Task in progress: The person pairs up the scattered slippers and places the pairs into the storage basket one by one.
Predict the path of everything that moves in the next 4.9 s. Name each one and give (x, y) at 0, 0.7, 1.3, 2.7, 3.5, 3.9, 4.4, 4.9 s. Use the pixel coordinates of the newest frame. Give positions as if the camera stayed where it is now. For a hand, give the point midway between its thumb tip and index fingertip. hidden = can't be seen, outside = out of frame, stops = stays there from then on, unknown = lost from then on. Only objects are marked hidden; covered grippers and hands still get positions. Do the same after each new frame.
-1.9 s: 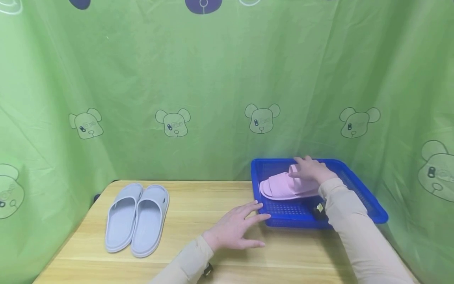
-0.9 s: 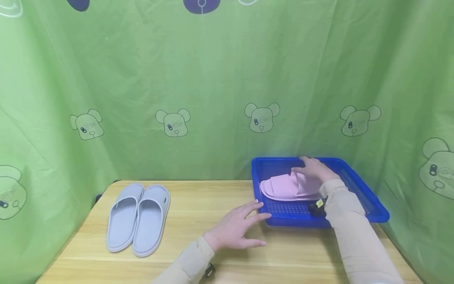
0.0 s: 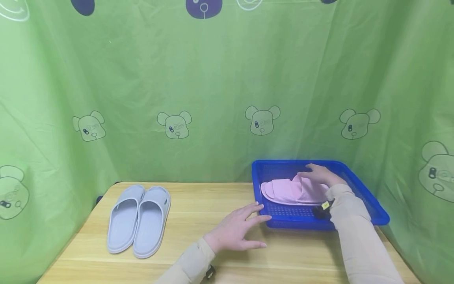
right hand: (312, 168) (315, 164) (311, 162) (300, 171) (279, 184) (269, 191) (254, 199) (239, 205)

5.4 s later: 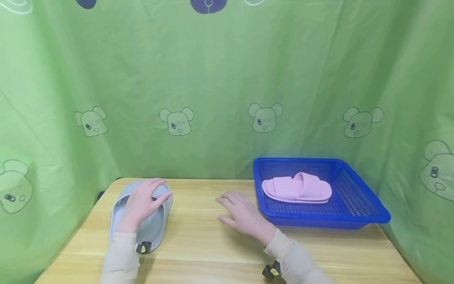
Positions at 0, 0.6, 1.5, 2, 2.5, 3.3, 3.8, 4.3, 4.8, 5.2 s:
light gray slipper: (119, 212) (119, 212) (119, 212) (119, 212) (119, 212) (126, 210) (127, 210) (127, 213) (129, 216) (130, 218)
left hand: (181, 187) (161, 183) (151, 182) (149, 181) (150, 183) (150, 184) (152, 185) (153, 188) (154, 191) (154, 194)
right hand: (228, 207) (212, 207) (191, 206) (181, 203) (175, 198) (164, 196) (162, 194) (163, 192) (166, 192) (168, 192)

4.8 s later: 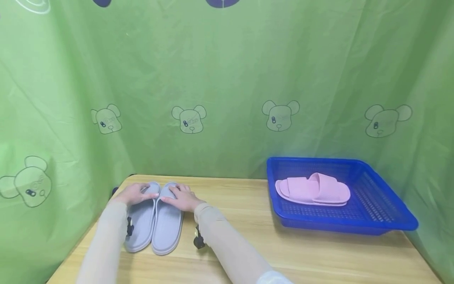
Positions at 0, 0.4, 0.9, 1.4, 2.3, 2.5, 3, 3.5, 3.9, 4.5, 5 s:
light gray slipper: (143, 216) (144, 219) (143, 221) (143, 222) (144, 220) (145, 219) (148, 218) (152, 217) (155, 217) (158, 216) (158, 212)
light gray slipper: (168, 218) (170, 219) (171, 221) (173, 221) (177, 217) (179, 215) (185, 213) (191, 211) (196, 209) (201, 206) (206, 201)
left hand: (166, 189) (166, 192) (164, 195) (162, 194) (157, 191) (157, 190) (156, 189) (158, 189) (159, 190) (160, 190) (157, 188)
right hand: (178, 190) (180, 190) (181, 191) (184, 190) (187, 186) (189, 186) (195, 183) (202, 181) (209, 179) (216, 178) (223, 174)

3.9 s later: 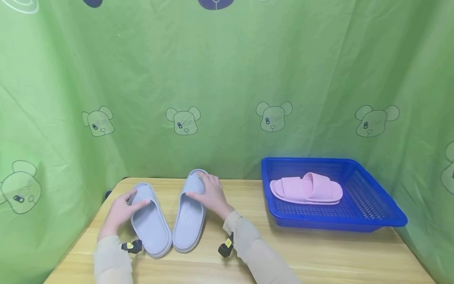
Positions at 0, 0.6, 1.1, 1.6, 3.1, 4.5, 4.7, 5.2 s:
light gray slipper: (150, 220) (152, 219) (153, 216) (153, 212) (154, 204) (164, 199) stops
light gray slipper: (191, 211) (196, 208) (201, 203) (208, 194) (214, 183) (209, 184) stops
left hand: (154, 193) (154, 193) (151, 191) (149, 190) (152, 187) (162, 184) stops
right hand: (204, 181) (211, 179) (218, 175) (226, 170) (238, 162) (230, 167) stops

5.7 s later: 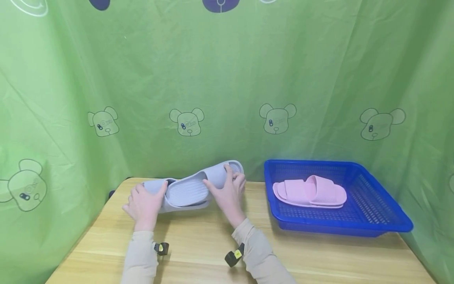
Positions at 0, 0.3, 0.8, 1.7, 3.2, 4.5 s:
light gray slipper: (165, 199) (161, 197) (155, 197) (154, 197) (156, 194) (163, 190)
light gray slipper: (203, 185) (198, 186) (193, 188) (188, 191) (187, 194) (188, 195)
right hand: (226, 172) (223, 173) (219, 177) (214, 187) (207, 190) (205, 192)

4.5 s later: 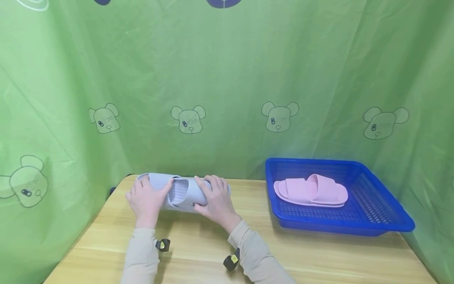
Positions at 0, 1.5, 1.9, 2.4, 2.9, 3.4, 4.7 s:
light gray slipper: (165, 188) (170, 185) (175, 187) (178, 187) (185, 186) (195, 184) (217, 180)
light gray slipper: (189, 193) (193, 192) (198, 189) (202, 188) (210, 187) (221, 185) (246, 181)
left hand: (172, 178) (177, 176) (176, 174) (178, 175) (184, 176) (186, 176) (210, 182)
right hand: (207, 190) (210, 187) (214, 184) (219, 184) (226, 182) (238, 181) (262, 177)

